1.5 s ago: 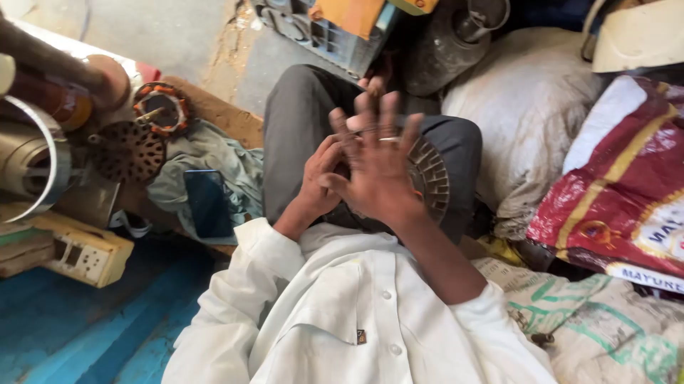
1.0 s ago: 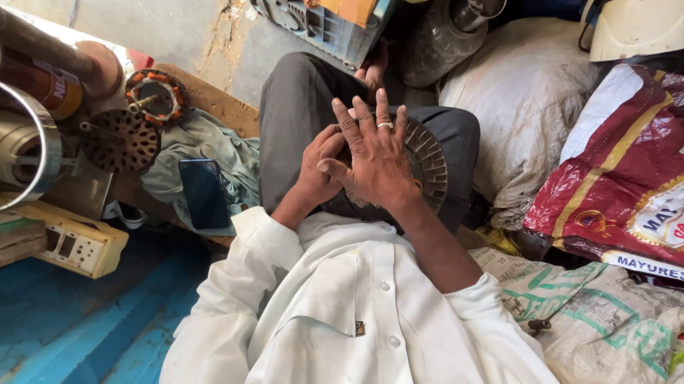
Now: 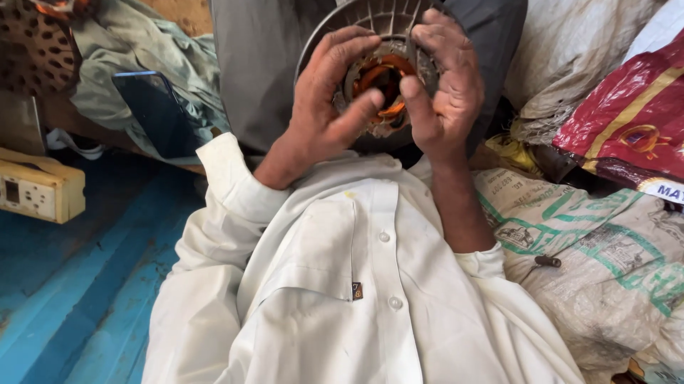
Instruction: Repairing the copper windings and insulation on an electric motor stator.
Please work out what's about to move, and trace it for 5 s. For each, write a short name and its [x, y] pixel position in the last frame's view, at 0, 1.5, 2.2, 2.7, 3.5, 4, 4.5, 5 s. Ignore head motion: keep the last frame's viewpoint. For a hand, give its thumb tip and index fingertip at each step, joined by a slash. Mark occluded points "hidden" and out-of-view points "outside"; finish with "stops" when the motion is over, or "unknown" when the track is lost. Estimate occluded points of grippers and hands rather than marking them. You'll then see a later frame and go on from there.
round ribbed motor housing with copper-wound stator: [381, 80] [387, 80] [376, 83] [370, 97] [370, 92] [369, 97] [368, 97] [380, 90]
left hand: [378, 96]/[374, 40] [375, 98]/[378, 34] [374, 74]/[377, 54] [366, 82]/[371, 61] [356, 81]/[354, 49] outside unknown
right hand: [408, 79]/[423, 33] [402, 65]/[398, 47] [392, 64]/[391, 46] [382, 68]/[385, 58] [382, 69]/[383, 56] [380, 77]/[383, 64] [380, 76]/[381, 63] [383, 67]/[386, 51]

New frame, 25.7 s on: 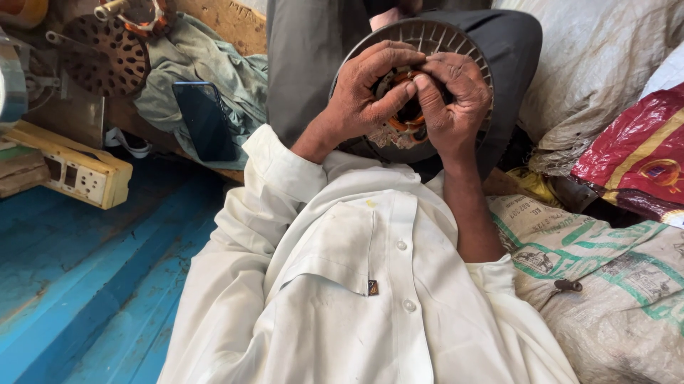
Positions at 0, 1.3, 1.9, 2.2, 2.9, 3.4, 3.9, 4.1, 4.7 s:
round ribbed motor housing with copper-wound stator: [410, 96] [410, 99] [410, 97] [412, 96] [412, 96] [411, 97] [420, 95] [426, 97] [431, 97]
left hand: [411, 90]/[419, 57] [411, 89]/[418, 58] [413, 89]/[420, 58] [413, 90]/[420, 60] [412, 89]/[419, 58] [413, 89]/[420, 58] [380, 71]/[399, 55] [405, 101]/[408, 74] [399, 95]/[406, 70]
right hand: [420, 77]/[421, 67] [420, 79]/[421, 71] [421, 79]/[422, 70] [422, 78]/[423, 69] [421, 79]/[422, 69] [421, 79]/[423, 70] [460, 92]/[460, 69] [430, 105]/[449, 64] [458, 93]/[440, 70]

